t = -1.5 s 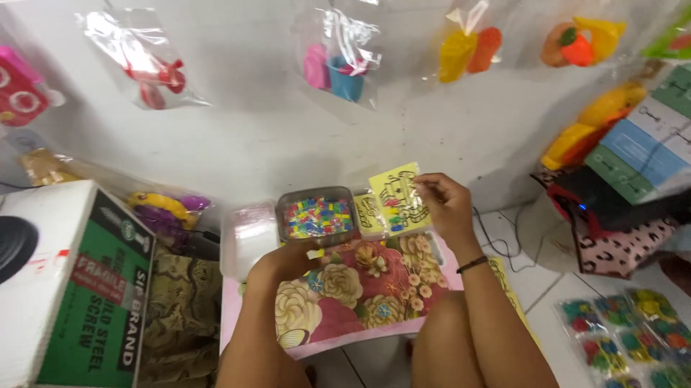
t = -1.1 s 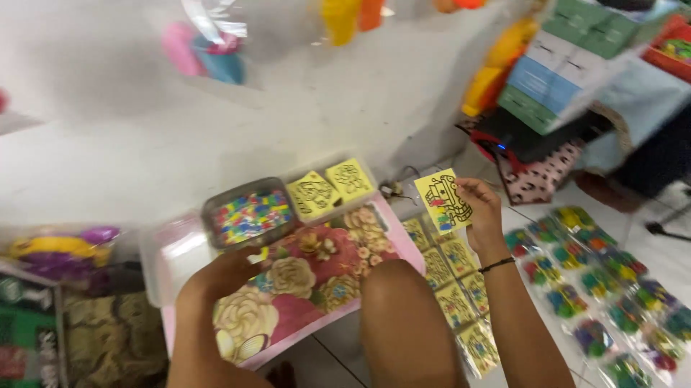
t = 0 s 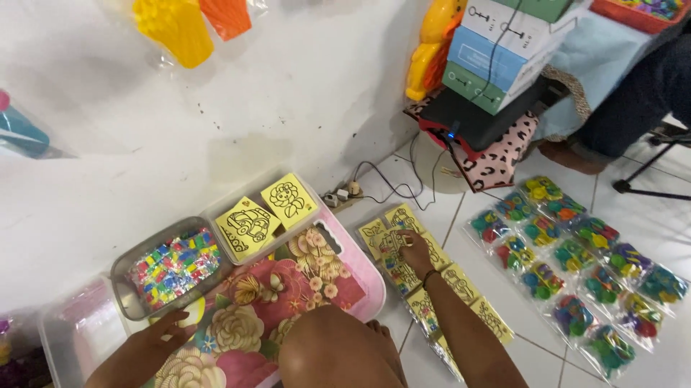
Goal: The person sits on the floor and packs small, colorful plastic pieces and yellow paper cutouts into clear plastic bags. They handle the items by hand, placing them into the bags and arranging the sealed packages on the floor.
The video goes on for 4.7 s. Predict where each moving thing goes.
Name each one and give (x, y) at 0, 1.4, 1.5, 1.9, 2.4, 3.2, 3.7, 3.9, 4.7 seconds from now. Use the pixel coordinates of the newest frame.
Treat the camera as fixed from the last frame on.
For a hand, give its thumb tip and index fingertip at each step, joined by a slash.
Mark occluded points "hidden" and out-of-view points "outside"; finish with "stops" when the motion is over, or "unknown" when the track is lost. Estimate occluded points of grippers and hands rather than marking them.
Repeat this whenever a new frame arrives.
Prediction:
packed clear bag with yellow picture card and colorful pieces: (397, 255) (389, 273) (389, 273) hidden hidden hidden hidden hidden hidden
clear plastic bag: hidden hidden hidden hidden hidden (48, 336) (93, 269) (115, 267) (82, 297)
left hand: (187, 331)/(184, 322) (164, 307)/(166, 303) (162, 308)/(164, 300) (129, 325)/(125, 318) (128, 346)/(136, 346) (45, 342)/(58, 333) (95, 338)/(94, 310) (123, 327)/(125, 301) (87, 307)/(100, 296)
right hand: (404, 254)/(397, 232) (365, 161)/(366, 132) (337, 154)/(336, 121) (124, 265)/(106, 263) (180, 345)/(193, 337) (100, 379)/(139, 353) (87, 275)/(132, 264) (115, 274)/(151, 259) (95, 280)/(100, 274)

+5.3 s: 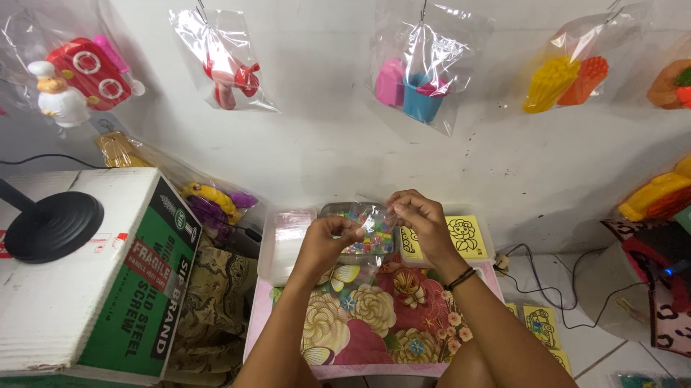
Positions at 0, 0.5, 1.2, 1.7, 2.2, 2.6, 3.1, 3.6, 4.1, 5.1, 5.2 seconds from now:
clear plastic bag: (373, 232) (371, 230) (381, 243) (371, 258) (372, 260) (370, 255) (361, 254) (356, 250) stops
yellow card with car drawing: (411, 241) (411, 241) (411, 241) (411, 241) (411, 241) (423, 233) (426, 212) (405, 237) (405, 237) (380, 230) (378, 227)
left hand: (362, 236)/(359, 233) (363, 246)/(365, 245) (361, 241)/(365, 245) (352, 243)/(357, 246) (352, 244)/(359, 244) (354, 244)/(358, 244) (351, 241)/(354, 242) (351, 234)/(350, 235) (346, 235)/(346, 230) (350, 232)/(347, 232) (356, 242)/(350, 235)
right hand: (395, 204)/(391, 212) (405, 212)/(377, 222) (402, 213)/(382, 228) (420, 208)/(417, 214) (438, 244)/(445, 236) (436, 251)/(446, 231) (445, 208)/(436, 191) (421, 221)/(405, 209) (420, 224)/(404, 210) (408, 221)/(401, 210) (409, 221)/(402, 211)

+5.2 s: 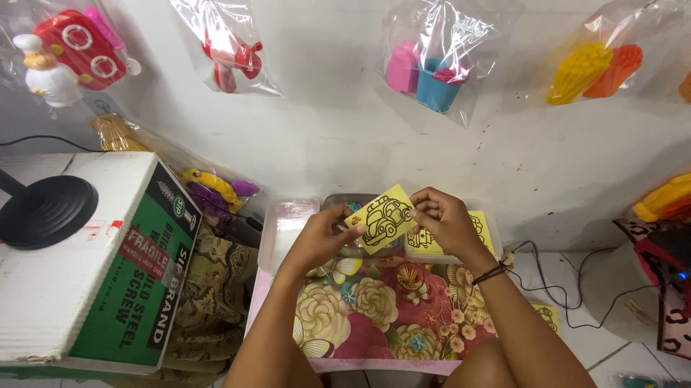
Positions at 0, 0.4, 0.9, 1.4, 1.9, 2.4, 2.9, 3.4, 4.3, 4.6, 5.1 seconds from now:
clear plastic bag: (364, 239) (362, 243) (366, 238) (367, 239) (370, 245) (369, 247) (376, 235) (373, 224) stops
yellow card with car drawing: (383, 219) (382, 217) (362, 232) (356, 242) (356, 252) (356, 257) (366, 240) (359, 230) (366, 229) stops
left hand: (360, 233)/(355, 226) (351, 233)/(350, 229) (354, 235)/(352, 228) (361, 235)/(358, 228) (362, 239)/(364, 236) (363, 235)/(367, 232) (360, 244)/(359, 234) (345, 237)/(346, 219) (346, 235)/(345, 224) stops
right hand: (415, 213)/(408, 202) (418, 210)/(411, 192) (405, 216)/(393, 203) (389, 230)/(381, 215) (389, 236)/(382, 225) (389, 240)/(383, 232) (398, 225)/(397, 225) (418, 202)/(413, 220) (421, 293)/(413, 291) (417, 288)/(416, 288) (415, 266)/(416, 269)

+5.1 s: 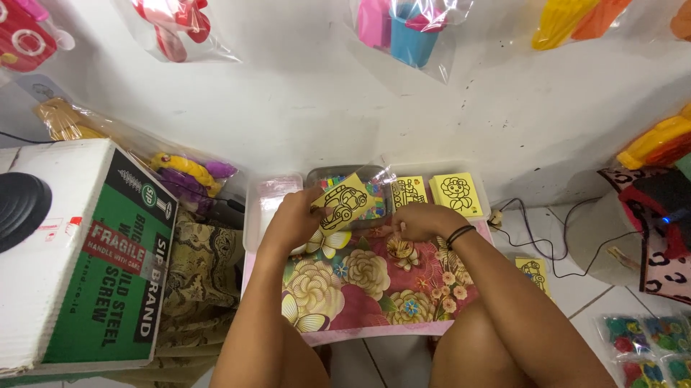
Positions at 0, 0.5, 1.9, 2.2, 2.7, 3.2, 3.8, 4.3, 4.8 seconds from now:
clear plastic bag: (352, 197) (351, 198) (358, 199) (365, 208) (367, 212) (369, 189) (360, 189) (357, 190) (349, 183)
yellow card with car drawing: (343, 203) (343, 203) (345, 206) (354, 215) (358, 220) (359, 190) (348, 188) (347, 189) (337, 184)
left hand: (328, 211)/(327, 202) (325, 211)/(328, 202) (327, 214)/(328, 202) (337, 220)/(337, 210) (337, 219)/(338, 204) (349, 198)/(348, 190) (340, 202)/(335, 186) (339, 204)/(334, 187) (330, 196)/(323, 180)
right hand: (402, 236)/(404, 239) (400, 226)/(401, 229) (421, 165)/(420, 167) (402, 188)/(399, 188) (390, 206)/(391, 203) (392, 192)/(390, 189) (401, 174)/(385, 183) (398, 176)/(374, 189) (416, 151)/(372, 181)

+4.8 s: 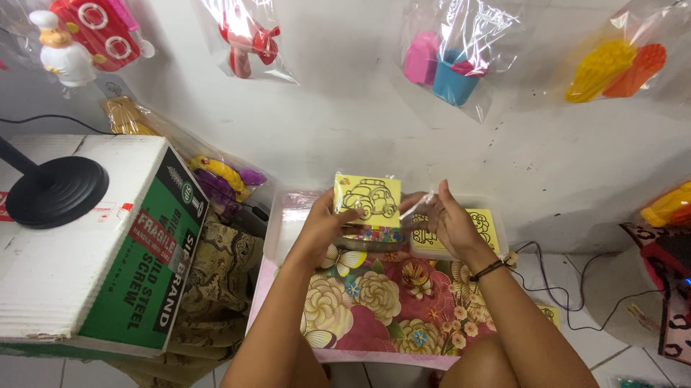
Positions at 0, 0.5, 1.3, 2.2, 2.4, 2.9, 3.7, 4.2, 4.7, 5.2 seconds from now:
clear plastic bag: (379, 202) (351, 185) (353, 188) (359, 193) (361, 193) (361, 195) (379, 203) (392, 217) (393, 226) (394, 227)
yellow card with car drawing: (367, 200) (340, 185) (342, 188) (347, 192) (348, 192) (348, 194) (368, 201) (382, 215) (384, 226) (385, 227)
handful of small colorful plastic pieces: hidden hidden (393, 215) (416, 201) (415, 200) (406, 198) (393, 198) (382, 210) (377, 214) (369, 214)
left hand: (360, 211)/(354, 195) (335, 197)/(327, 185) (336, 199)/(329, 185) (340, 204)/(334, 191) (340, 204)/(334, 191) (340, 206)/(336, 190) (361, 213)/(356, 195) (372, 224)/(367, 205) (370, 218)/(371, 219) (372, 220)/(373, 221)
right hand: (448, 179)/(401, 202) (393, 223)/(390, 228) (382, 228)/(391, 218) (424, 192)/(424, 179) (422, 192)/(416, 183) (422, 193)/(416, 179) (409, 198)/(419, 176) (400, 210)/(400, 196) (393, 208)/(395, 210) (394, 211)/(398, 216)

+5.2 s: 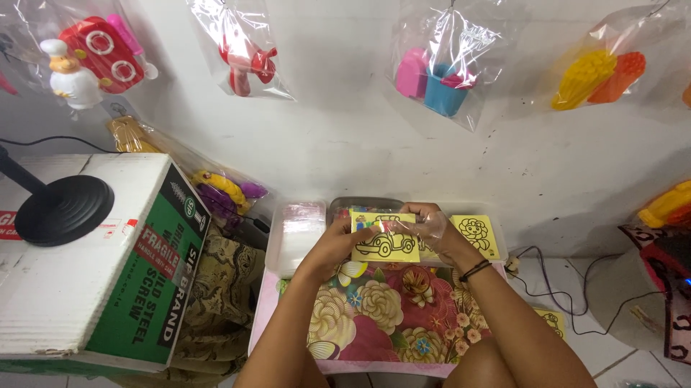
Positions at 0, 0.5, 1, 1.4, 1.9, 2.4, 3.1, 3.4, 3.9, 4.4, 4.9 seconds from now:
clear plastic bag: (394, 237) (370, 196) (386, 209) (373, 223) (367, 219) (364, 219) (364, 218) (370, 222) (372, 223) stops
yellow card with car drawing: (385, 237) (364, 200) (382, 216) (372, 234) (367, 228) (363, 226) (364, 226) (370, 229) (372, 233) (374, 231) (377, 226)
handful of small colorful plastic pieces: (369, 225) (346, 200) (370, 225) (363, 254) (361, 248) (364, 244) (362, 245) (364, 248) (367, 245) (369, 242) (372, 236)
left hand: (372, 231)/(373, 231) (351, 203)/(352, 210) (363, 207)/(362, 208) (374, 236)/(366, 214) (372, 226)/(361, 206) (374, 227)/(358, 208) (377, 226)/(359, 210) (378, 230)/(362, 210) (351, 209)/(350, 207) (350, 208)/(347, 204) (343, 213)/(353, 209)
right hand: (393, 222)/(398, 226) (423, 190)/(401, 204) (401, 214)/(402, 219) (395, 229)/(393, 234) (392, 233)/(385, 224) (378, 246)/(376, 219) (375, 246)/(380, 219) (391, 217)/(394, 222) (394, 217)/(394, 218) (400, 217)/(399, 188) (401, 213)/(392, 198)

